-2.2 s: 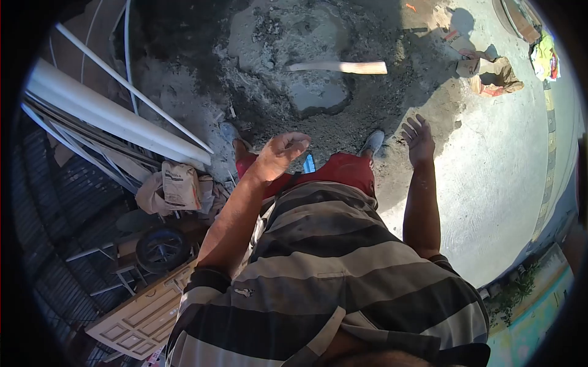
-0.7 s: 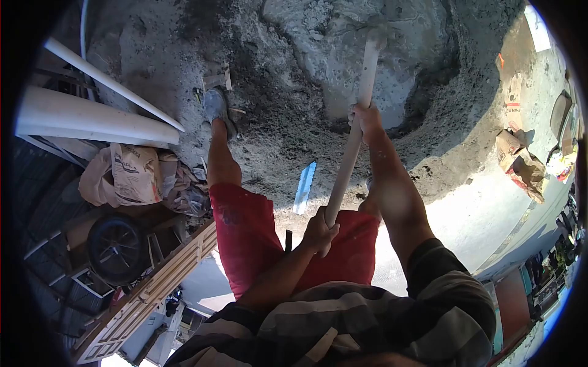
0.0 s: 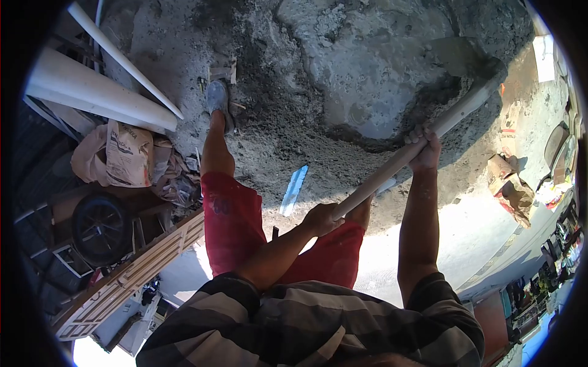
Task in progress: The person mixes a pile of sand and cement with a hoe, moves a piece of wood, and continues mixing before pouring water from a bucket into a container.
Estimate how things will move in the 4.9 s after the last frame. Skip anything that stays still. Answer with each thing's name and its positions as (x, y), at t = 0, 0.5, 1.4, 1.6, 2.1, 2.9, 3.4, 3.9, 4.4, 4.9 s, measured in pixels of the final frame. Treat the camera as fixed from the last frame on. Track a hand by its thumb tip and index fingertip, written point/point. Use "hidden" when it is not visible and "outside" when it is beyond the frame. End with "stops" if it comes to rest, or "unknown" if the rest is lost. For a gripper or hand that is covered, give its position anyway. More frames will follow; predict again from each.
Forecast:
hoe with a long wooden handle: (432, 133) (311, 43) (247, 58) (266, 59) (455, 103) (415, 117) (422, 143) (430, 136) (388, 135) (468, 172)
left hand: (345, 223)/(339, 214) (309, 197)/(305, 190) (333, 184)/(329, 183) (328, 197)/(324, 191) (371, 205)/(367, 197) (333, 196)/(331, 189) (314, 202)/(312, 191) (342, 186)/(338, 174) (276, 195)/(273, 186) (352, 203)/(351, 190)
right hand: (426, 131)/(424, 127) (313, 60)/(309, 56) (258, 70)/(265, 64) (270, 77)/(276, 68) (455, 96)/(455, 95) (405, 106)/(407, 109) (412, 136)/(417, 134) (429, 122)/(427, 123) (377, 129)/(380, 129) (462, 158)/(461, 157)

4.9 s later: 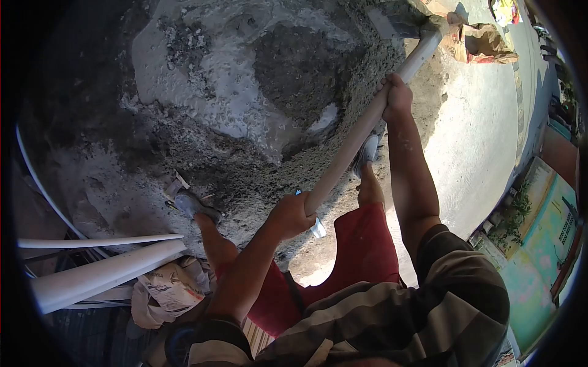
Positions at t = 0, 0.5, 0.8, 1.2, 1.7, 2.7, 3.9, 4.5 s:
hoe with a long wooden handle: (384, 95) (283, 133) (263, 144) (341, 110) (267, 142) (297, 184) (252, 198) (308, 145)
left hand: (314, 219)/(308, 207) (212, 248)/(206, 234) (203, 271)/(197, 264) (274, 236)/(268, 223) (230, 243)/(224, 235) (256, 291)/(250, 282) (208, 299)/(201, 294) (281, 260)/(275, 253)
right hand: (384, 77)/(384, 78) (286, 117)/(287, 119) (249, 149)/(251, 146) (347, 86)/(347, 84) (270, 121)/(271, 120) (298, 167)/(298, 168) (231, 212)/(234, 206) (302, 137)/(303, 137)

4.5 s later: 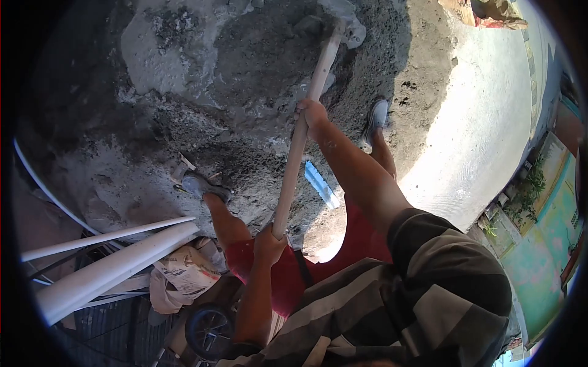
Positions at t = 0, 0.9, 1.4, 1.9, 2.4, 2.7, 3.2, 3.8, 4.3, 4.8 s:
hoe with a long wooden handle: (307, 112) (315, 71) (336, 18) (300, 39) (304, 4) (261, 8) (292, 52) (217, 68) (200, 38) (205, 77)
left hand: (287, 235)/(280, 228) (318, 201)/(312, 200) (334, 161)/(326, 159) (330, 161)/(325, 163) (329, 136)/(322, 134) (313, 116)/(308, 121) (321, 179)/(314, 178) (301, 162)/(300, 164) (278, 152)/(273, 148) (289, 165)/(287, 164)
right hand: (300, 104)/(302, 105) (304, 73)/(309, 70) (322, 13)/(324, 12) (290, 39)/(299, 36) outside (251, 1)/outside (266, 73)/(267, 64) (208, 73)/(214, 63) (183, 52)/(185, 47) (196, 77)/(201, 70)

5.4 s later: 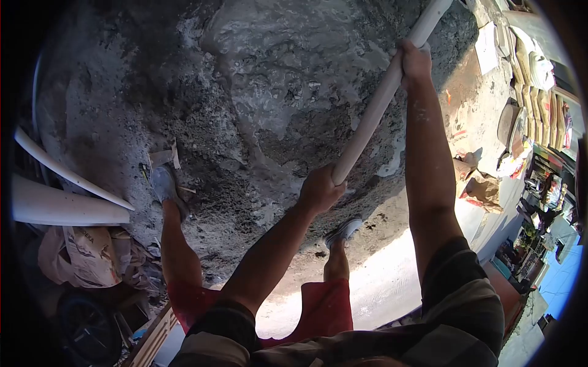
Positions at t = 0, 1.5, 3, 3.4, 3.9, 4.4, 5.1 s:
hoe with a long wooden handle: (404, 60) (331, 75) (300, 82) (316, 140) (349, 163) (405, 192) (425, 193)
left hand: (344, 186)/(337, 176) (324, 173)/(318, 165) (306, 181)/(297, 172) (298, 241)/(292, 232) (309, 263)/(304, 256) (324, 275)/(318, 267) (362, 232)/(362, 226)
right hand: (396, 45)/(399, 45) (318, 82)/(340, 75) (287, 93)/(302, 87) (299, 167)/(308, 160) (339, 159)/(343, 156) (399, 185)/(398, 184) (430, 180)/(427, 178)

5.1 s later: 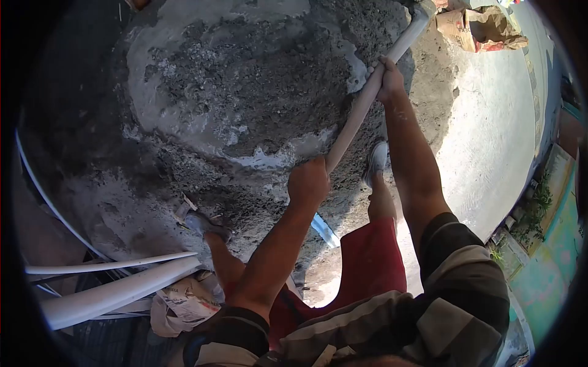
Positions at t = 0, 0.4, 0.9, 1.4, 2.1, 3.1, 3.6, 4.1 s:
hoe with a long wooden handle: (377, 81) (339, 97) (376, 114) (311, 151) (351, 153) (316, 264) (255, 222) (255, 258)
left hand: (324, 176)/(319, 170) (279, 176)/(275, 166) (300, 188)/(298, 182) (230, 240)/(227, 232) (287, 190)/(290, 185) outside/(193, 358) (115, 277)/(119, 277) (97, 334)/(102, 321)
right hand: (379, 61)/(375, 61) (337, 81)/(339, 83) (373, 103)/(373, 102) (308, 139)/(311, 139) (358, 135)/(357, 136) (324, 234)/(324, 235) (276, 196)/(277, 198) (283, 216)/(281, 216)

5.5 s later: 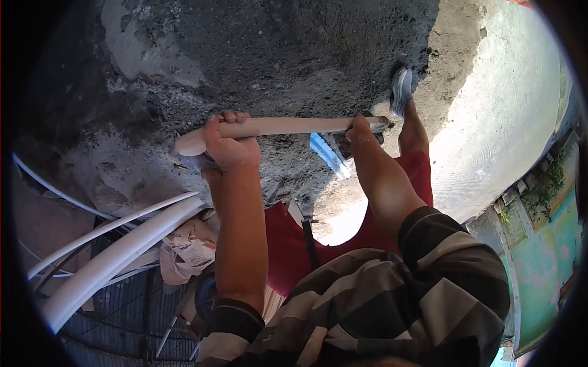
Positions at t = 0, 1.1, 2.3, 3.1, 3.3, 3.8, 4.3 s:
hoe with a long wooden handle: (335, 124) (203, 70) (566, 263) hidden hidden hidden hidden
left hand: (209, 119)/(216, 122) (49, 174)/(53, 174) (394, 345)/(378, 345) (527, 311)/(511, 299) unknown
right hand: (354, 110)/(352, 113) (274, 31)/(278, 36) unknown

